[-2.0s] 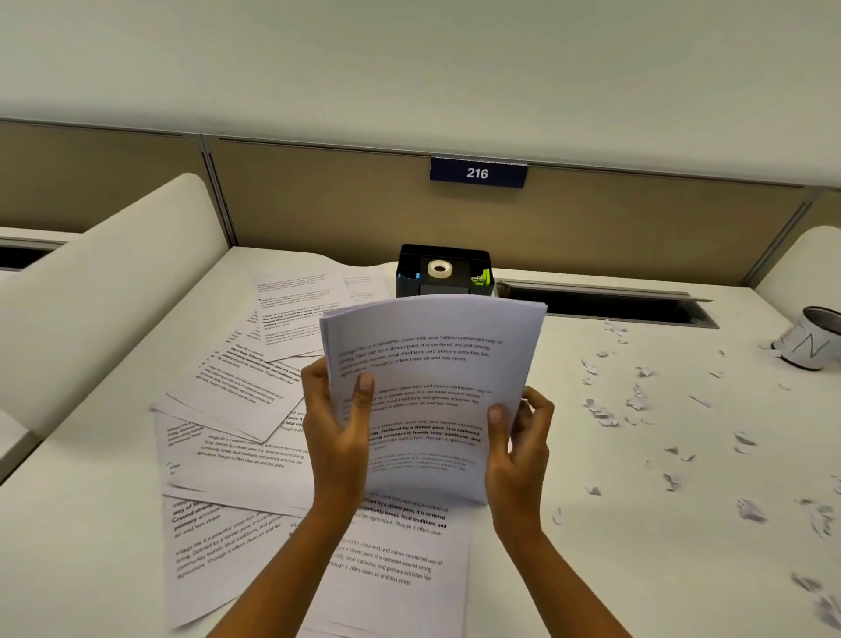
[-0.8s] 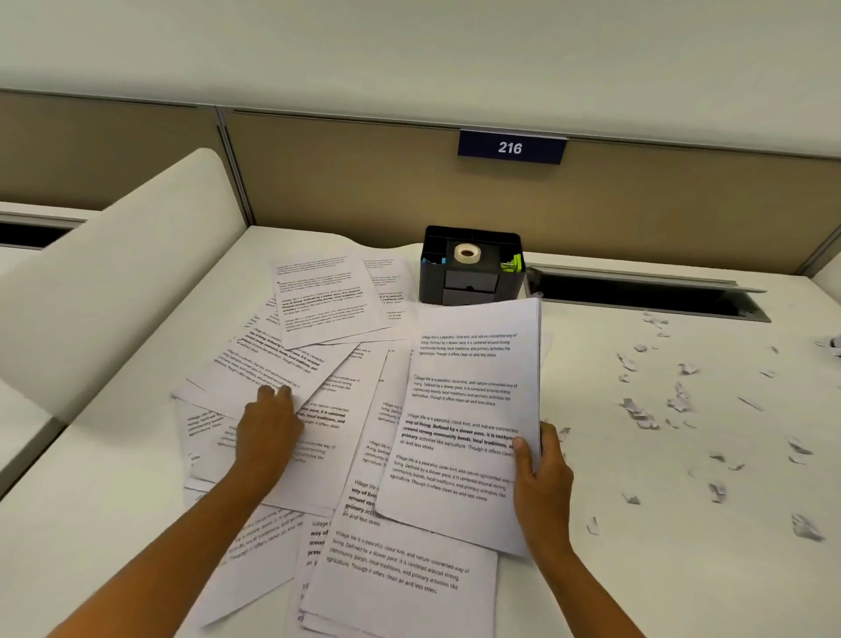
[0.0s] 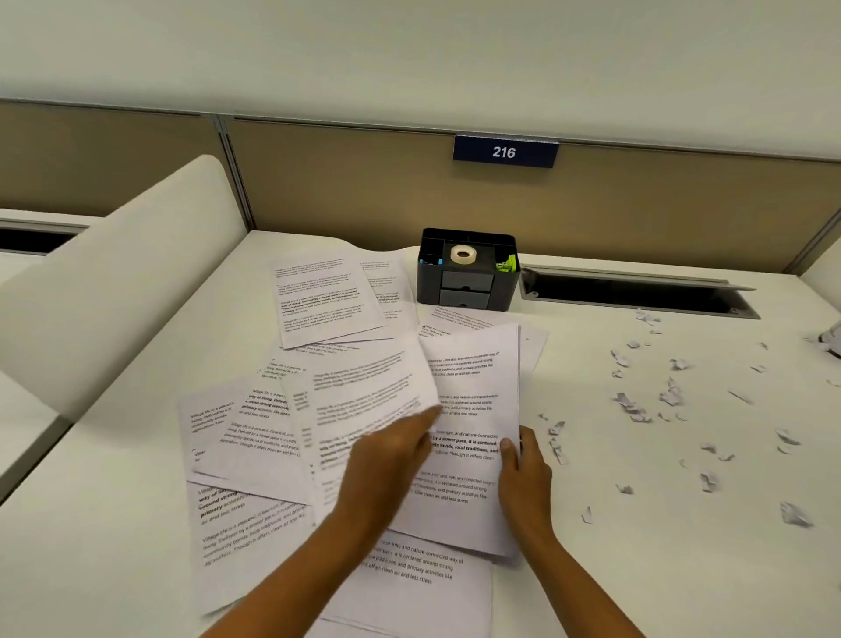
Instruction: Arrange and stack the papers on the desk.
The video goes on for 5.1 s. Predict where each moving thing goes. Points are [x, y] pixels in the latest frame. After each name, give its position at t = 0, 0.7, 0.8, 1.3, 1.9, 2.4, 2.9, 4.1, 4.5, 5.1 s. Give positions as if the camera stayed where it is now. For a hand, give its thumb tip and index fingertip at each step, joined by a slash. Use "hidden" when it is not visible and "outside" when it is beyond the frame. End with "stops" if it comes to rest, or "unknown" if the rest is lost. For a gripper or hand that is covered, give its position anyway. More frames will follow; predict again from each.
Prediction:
thick stack of printed papers: [463, 441] [450, 449] [444, 441] [438, 350] [435, 391] [425, 402] [418, 408] [427, 375] [424, 368] [457, 391]
printed paper sheet: [372, 414] [451, 446] [448, 434] hidden hidden hidden hidden hidden hidden hidden
left hand: [425, 439]/[435, 407] [413, 429]/[418, 405] [377, 408]/[362, 385] [361, 346]/[367, 336] [356, 339]/[341, 305] [349, 341]/[340, 304] [318, 333]/[302, 292] [348, 381]/[343, 361] [365, 408]/[362, 391] [330, 361]/[325, 351]
right hand: [509, 438]/[504, 424] [490, 452]/[498, 428] [493, 447]/[501, 421] [490, 393]/[503, 371] [508, 365]/[519, 339] [516, 360]/[552, 305] [518, 362]/[544, 321] [495, 391]/[495, 375] [473, 421]/[480, 394] [501, 419]/[505, 394]

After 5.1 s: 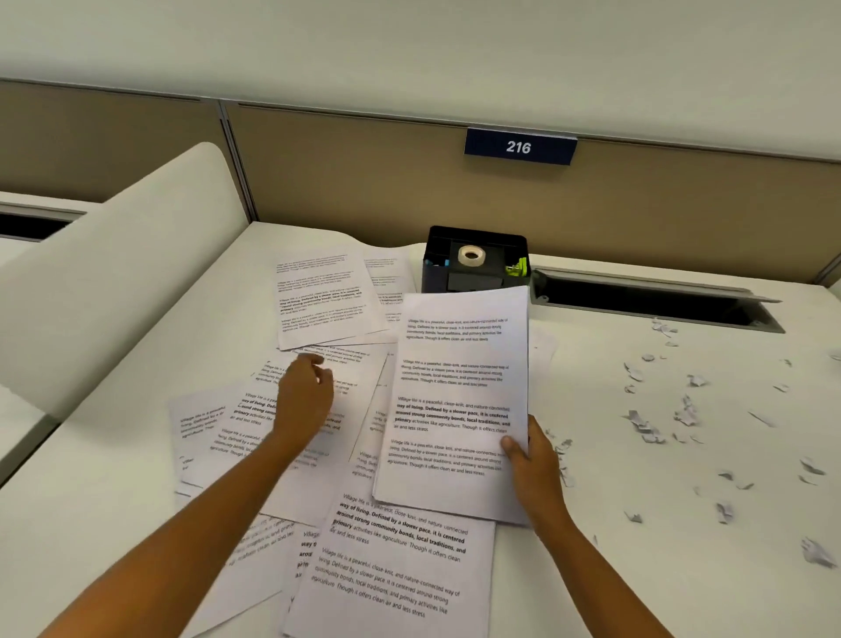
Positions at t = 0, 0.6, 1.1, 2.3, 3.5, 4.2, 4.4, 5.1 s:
thick stack of printed papers: [459, 404] [466, 408] [466, 407] [468, 439] [467, 485] [465, 342] [458, 404] [454, 421]
pair of printed sheets: [334, 297] [340, 284] [337, 283] [418, 350] [446, 470] hidden hidden hidden
left hand: [326, 366]/[321, 355] [357, 341]/[350, 321] [355, 338]/[355, 308] [387, 425]/[417, 394] [399, 446]/[398, 417] [391, 365]/[376, 341] [388, 360]/[369, 331] [380, 361]/[350, 321]
right hand: [505, 437]/[510, 409] [508, 435]/[509, 413] [507, 433]/[509, 412] [506, 432]/[511, 411] [555, 440]/[518, 461] [539, 384]/[548, 364] [529, 392]/[558, 363] [545, 392]/[565, 375]

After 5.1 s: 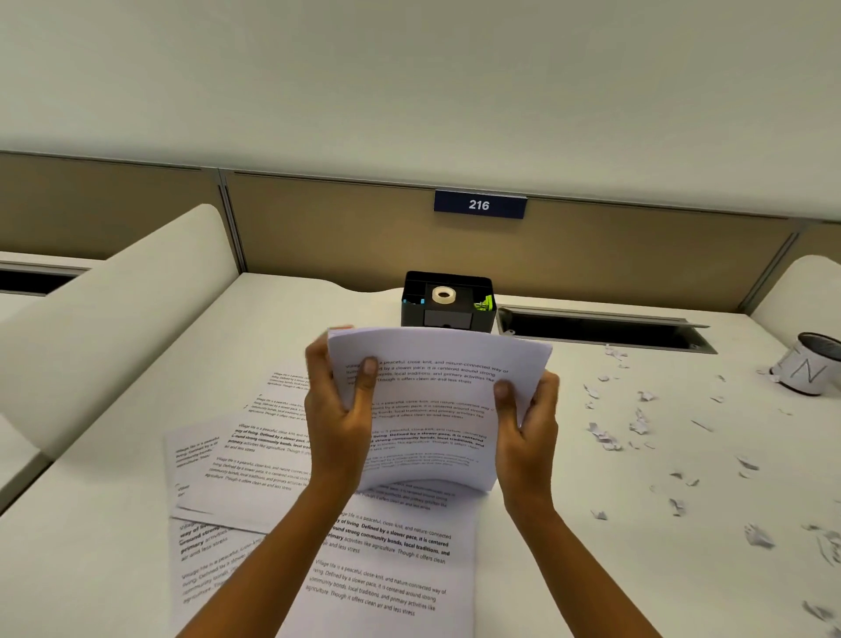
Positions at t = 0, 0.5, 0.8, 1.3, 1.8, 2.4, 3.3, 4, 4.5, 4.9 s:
thick stack of printed papers: [431, 408] [431, 410] [432, 406] [440, 410] [468, 472] [467, 482] [467, 486] [468, 486] [470, 488] [483, 495]
loose bunch of printed sheets: [252, 454] [252, 454] [252, 454] [252, 454] [285, 448] [290, 446] [287, 449] [301, 382] [346, 321] [400, 362]
left hand: [371, 361]/[347, 330] [361, 355]/[343, 323] [370, 396]/[369, 378] [342, 411]/[351, 404] [276, 469]/[216, 451] [265, 468]/[198, 461] [238, 475]/[210, 478] [260, 357]/[254, 369] [301, 302]/[291, 307] [336, 363]/[330, 366]
right hand: [502, 383]/[517, 369] [511, 376]/[525, 344] [499, 411]/[512, 381] [506, 433]/[500, 426] [532, 479]/[525, 469] [531, 489]/[524, 479] [529, 490]/[522, 487] stops

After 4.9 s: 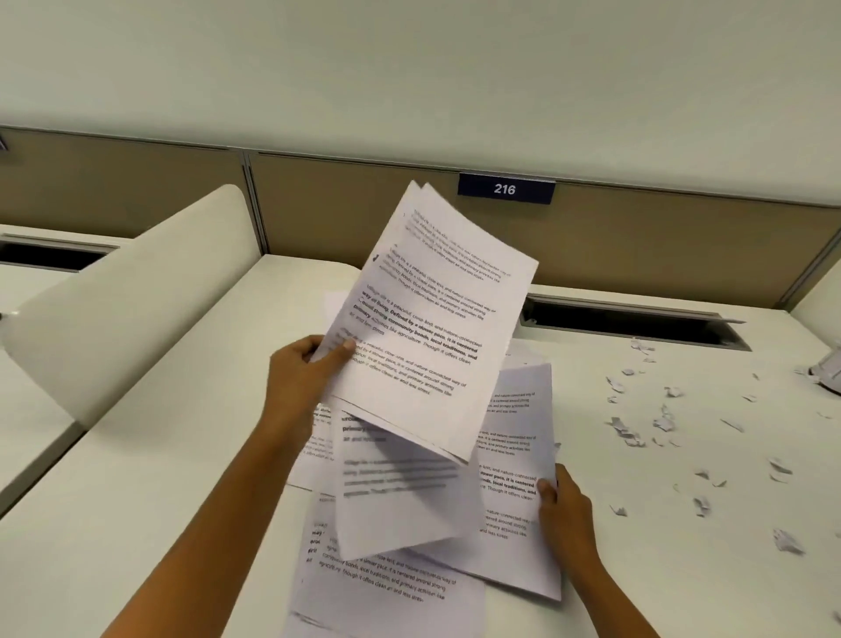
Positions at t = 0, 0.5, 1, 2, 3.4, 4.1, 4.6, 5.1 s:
thick stack of printed papers: [499, 484] [512, 487] [518, 484] [490, 479] [476, 398] [475, 400] [484, 399] [478, 411]
loose bunch of printed sheets: [420, 349] [450, 425] [447, 426] [477, 453] hidden hidden hidden hidden
left hand: [357, 346]/[351, 350] [399, 418]/[397, 416] [394, 434]/[390, 426] [433, 477]/[410, 457] [398, 339]/[390, 319] [385, 313]/[378, 284] [423, 373]/[422, 352] [404, 362]/[407, 342]
right hand: [547, 484]/[540, 478] [548, 484]/[544, 469] [551, 482]/[539, 472] [551, 471]/[538, 469] [550, 403]/[564, 362] [577, 356]/[599, 316] [544, 408]/[533, 388] [544, 409]/[533, 392]

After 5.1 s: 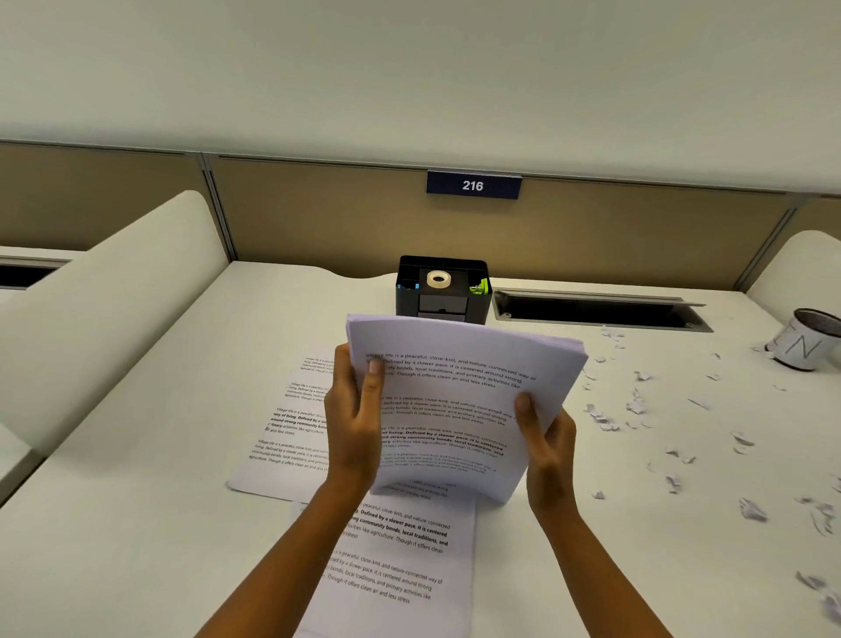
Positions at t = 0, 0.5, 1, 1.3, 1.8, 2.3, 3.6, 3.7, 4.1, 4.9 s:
thick stack of printed papers: [453, 408] [439, 407] [439, 413] [441, 416] [441, 413] [443, 390] [513, 434] [523, 448] [525, 486] [518, 469]
printed paper sheet: [398, 553] [398, 553] [398, 553] [398, 553] [398, 553] [398, 553] [399, 554] [401, 556] [397, 534] [420, 457]
left hand: [377, 364]/[379, 344] [361, 346]/[363, 332] [357, 349]/[359, 337] [365, 350]/[341, 319] [351, 348]/[335, 310] [365, 378]/[374, 360] [392, 500]/[332, 465] [391, 505]/[330, 468] [371, 481]/[354, 469] [367, 426]/[370, 431]
right hand: [518, 402]/[508, 385] [513, 382]/[501, 377] [512, 382]/[500, 373] [506, 376]/[532, 335] [538, 376]/[565, 325] [500, 397]/[497, 379] [557, 464]/[555, 453] [564, 478]/[563, 466] [571, 505]/[575, 495] [534, 478]/[535, 459]

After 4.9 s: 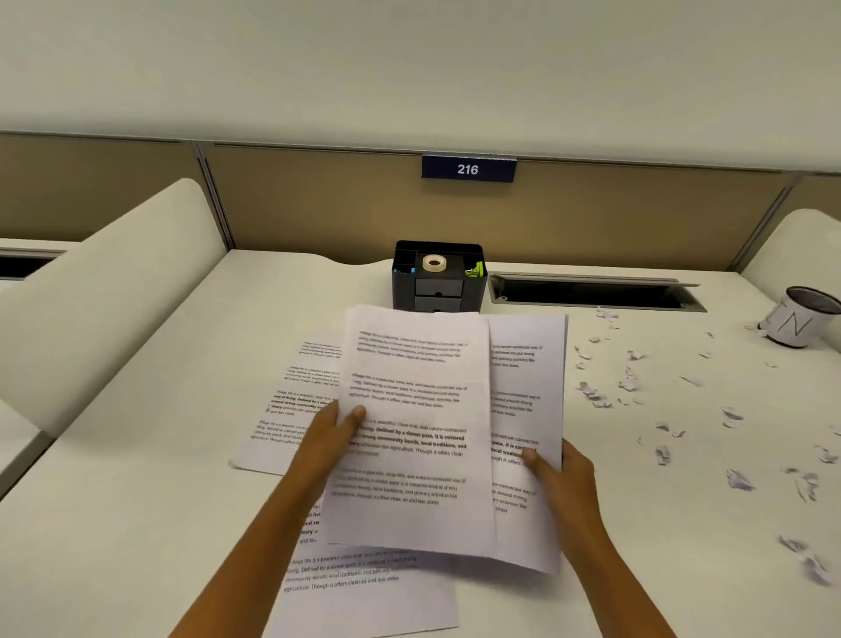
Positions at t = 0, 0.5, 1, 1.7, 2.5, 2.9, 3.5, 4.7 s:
thick stack of printed papers: [510, 442] [447, 417] [441, 392] [497, 386] [507, 403] [501, 406] [440, 394] [500, 367]
printed paper sheet: [413, 428] [434, 403] hidden hidden hidden hidden hidden hidden
printed paper sheet: [289, 410] [289, 410] [289, 410] [328, 396] [314, 334] [393, 343] [434, 351] hidden
printed paper sheet: [368, 585] [368, 585] [368, 585] [368, 585] [368, 585] [368, 585] [368, 585] [381, 510]
left hand: [363, 403]/[366, 409] [407, 402]/[384, 381] [372, 364]/[364, 346] [319, 422]/[268, 409] [272, 372]/[264, 364] [345, 385]/[349, 373] [399, 389]/[368, 336] [343, 488]/[297, 467]
right hand: [525, 450]/[527, 432] [517, 410]/[496, 402] [477, 401]/[506, 371] [539, 394]/[551, 378] [550, 399]/[557, 388] [533, 382]/[535, 370] [489, 378]/[498, 358] [547, 384]/[558, 363]

